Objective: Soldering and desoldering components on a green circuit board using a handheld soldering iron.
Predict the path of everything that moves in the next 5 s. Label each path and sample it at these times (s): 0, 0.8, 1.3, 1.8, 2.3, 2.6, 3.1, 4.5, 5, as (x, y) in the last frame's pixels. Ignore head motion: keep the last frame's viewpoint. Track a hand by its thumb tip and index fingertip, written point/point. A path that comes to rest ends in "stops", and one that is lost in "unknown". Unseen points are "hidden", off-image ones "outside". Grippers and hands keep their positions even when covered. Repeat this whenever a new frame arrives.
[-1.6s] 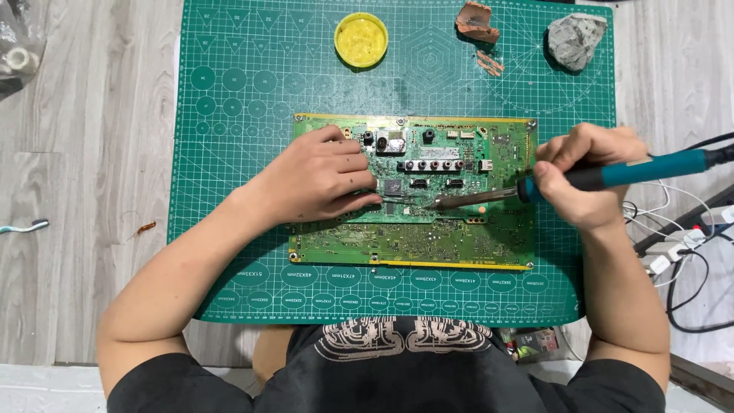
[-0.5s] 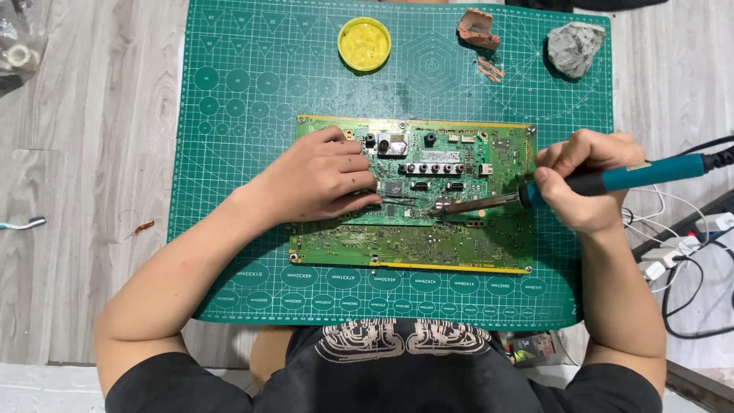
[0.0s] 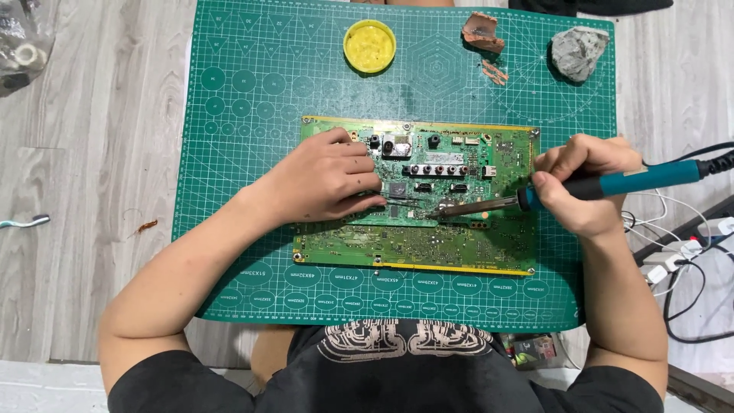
teal soldering iron: (581, 189) (582, 187) (577, 190) (570, 188) (581, 195) (582, 193) (580, 195) (598, 186) (595, 187)
right hand: (539, 176)/(565, 189) (542, 175)/(566, 188) (537, 178)/(565, 191) (530, 178)/(557, 189) (540, 182)/(569, 195) (542, 178)/(574, 195) (538, 181)/(567, 194) (556, 169)/(584, 184) (553, 173)/(582, 188)

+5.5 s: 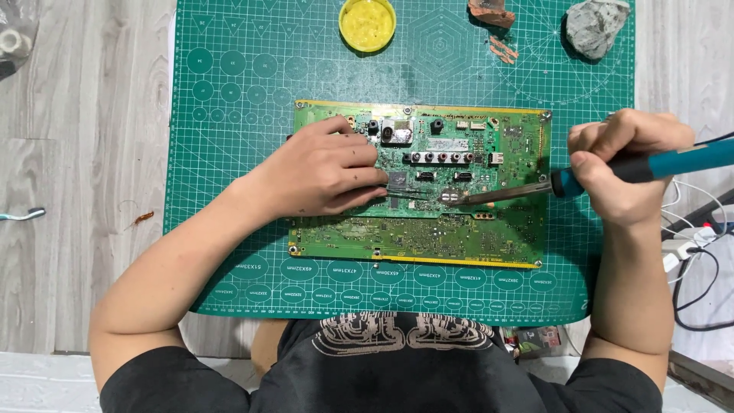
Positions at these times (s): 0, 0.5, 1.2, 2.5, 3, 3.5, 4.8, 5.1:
teal soldering iron: (625, 171) (627, 171) (628, 165) (613, 172) (612, 175) (626, 177) (581, 202) (580, 206)
black tweezers: (392, 193) (391, 189) (391, 187) (391, 184) (390, 182) stops
left hand: (384, 184)/(378, 176) (383, 185)/(377, 175) (381, 182)/(376, 172) (384, 179)/(378, 169) (382, 178)/(376, 170) (380, 176)/(373, 166) (369, 171)/(363, 168) (370, 170)/(363, 169)
right hand: (575, 156)/(610, 171) (579, 154)/(611, 172) (577, 148)/(608, 165) (566, 155)/(598, 173) (569, 154)/(601, 173) (581, 154)/(612, 174) (538, 175)/(573, 195) (535, 180)/(570, 202)

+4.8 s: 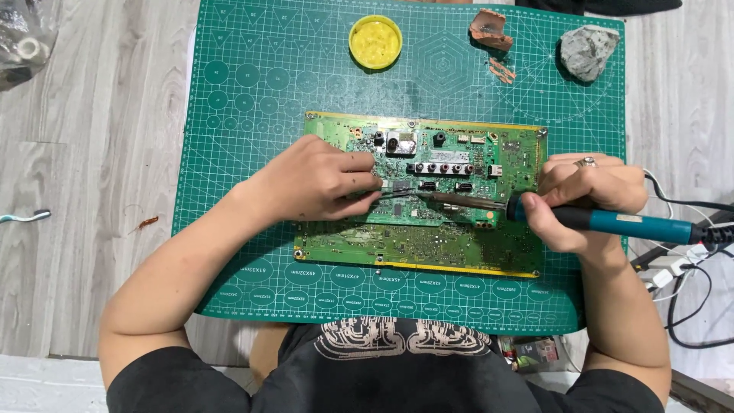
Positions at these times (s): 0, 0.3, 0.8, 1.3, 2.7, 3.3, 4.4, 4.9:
teal soldering iron: (569, 217) (568, 220) (570, 216) (572, 217) (575, 223) (573, 224) (576, 228) (573, 234)
left hand: (374, 186)/(368, 183) (374, 185)/(368, 184) (375, 185)/(369, 184) (376, 187)/(370, 184) (380, 192)/(379, 186) (381, 193)/(380, 187) (379, 196)/(383, 188) (382, 195)/(386, 191)
right hand: (530, 192)/(562, 211) (527, 197)/(559, 216) (527, 192)/(558, 210) (532, 192)/(565, 210) (536, 198)/(565, 215) (530, 197)/(562, 217) (535, 201)/(566, 218) (532, 207)/(562, 230)

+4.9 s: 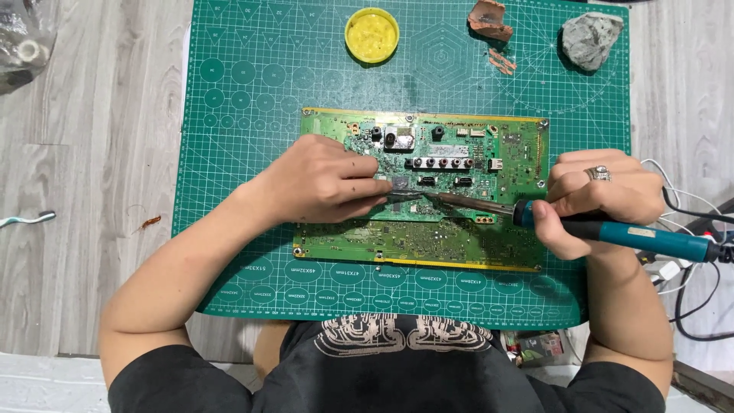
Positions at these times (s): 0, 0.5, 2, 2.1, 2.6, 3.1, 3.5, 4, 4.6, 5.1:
teal soldering iron: (578, 227) (593, 221) (577, 230) (575, 233) (573, 233) (582, 236) stops
black tweezers: (392, 196) (389, 197) (390, 194) (390, 194) (391, 193) (392, 188) (389, 182) (387, 173) (392, 176) (393, 164)
left hand: (379, 188)/(383, 184) (378, 191)/(386, 185) (376, 186)/(380, 180) (375, 186)/(379, 180) (376, 188)/(380, 179) (376, 180)/(382, 176) (374, 170)/(377, 167) (372, 166)/(373, 160) (379, 165)/(375, 162) (380, 162)/(378, 160)
right hand: (536, 199)/(566, 223) (549, 190)/(581, 211) (531, 204)/(561, 223) (530, 205)/(560, 224) (533, 201)/(563, 229) (537, 207)/(569, 230) stops

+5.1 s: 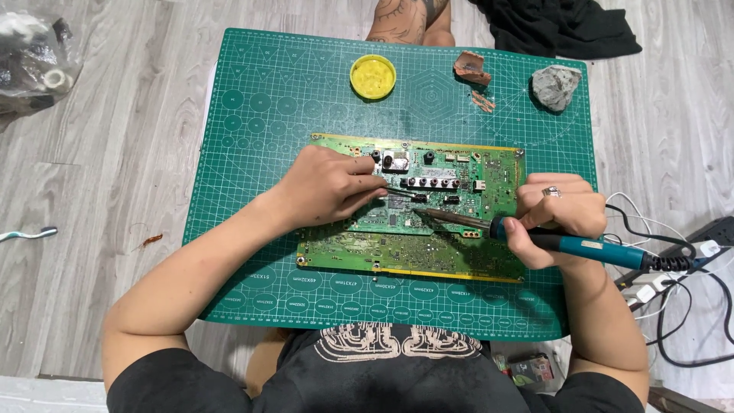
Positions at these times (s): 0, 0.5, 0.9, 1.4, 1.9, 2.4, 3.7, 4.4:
teal soldering iron: (542, 240) (543, 240) (543, 241) (543, 240) (543, 240) (544, 241) (548, 235) (570, 212)
right hand: (505, 216)/(534, 236) (506, 216)/(535, 236) (505, 217)/(534, 237) (505, 215)/(533, 235) (503, 217)/(529, 235) (504, 219)/(530, 236) (507, 214)/(537, 231) (537, 185)/(558, 206)

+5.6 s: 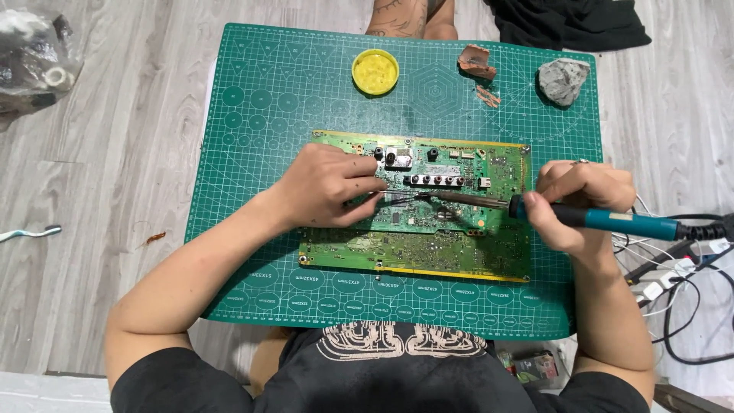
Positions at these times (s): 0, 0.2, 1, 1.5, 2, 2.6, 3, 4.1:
teal soldering iron: (567, 215) (565, 224) (582, 226) (579, 212) (588, 217) (574, 228) (569, 229) (570, 242)
right hand: (531, 194)/(553, 209) (527, 206)/(550, 216) (551, 196)/(573, 215) (551, 185)/(570, 201) (557, 188)/(582, 206) (539, 201)/(568, 219) (531, 203)/(559, 219) (526, 217)/(554, 233)

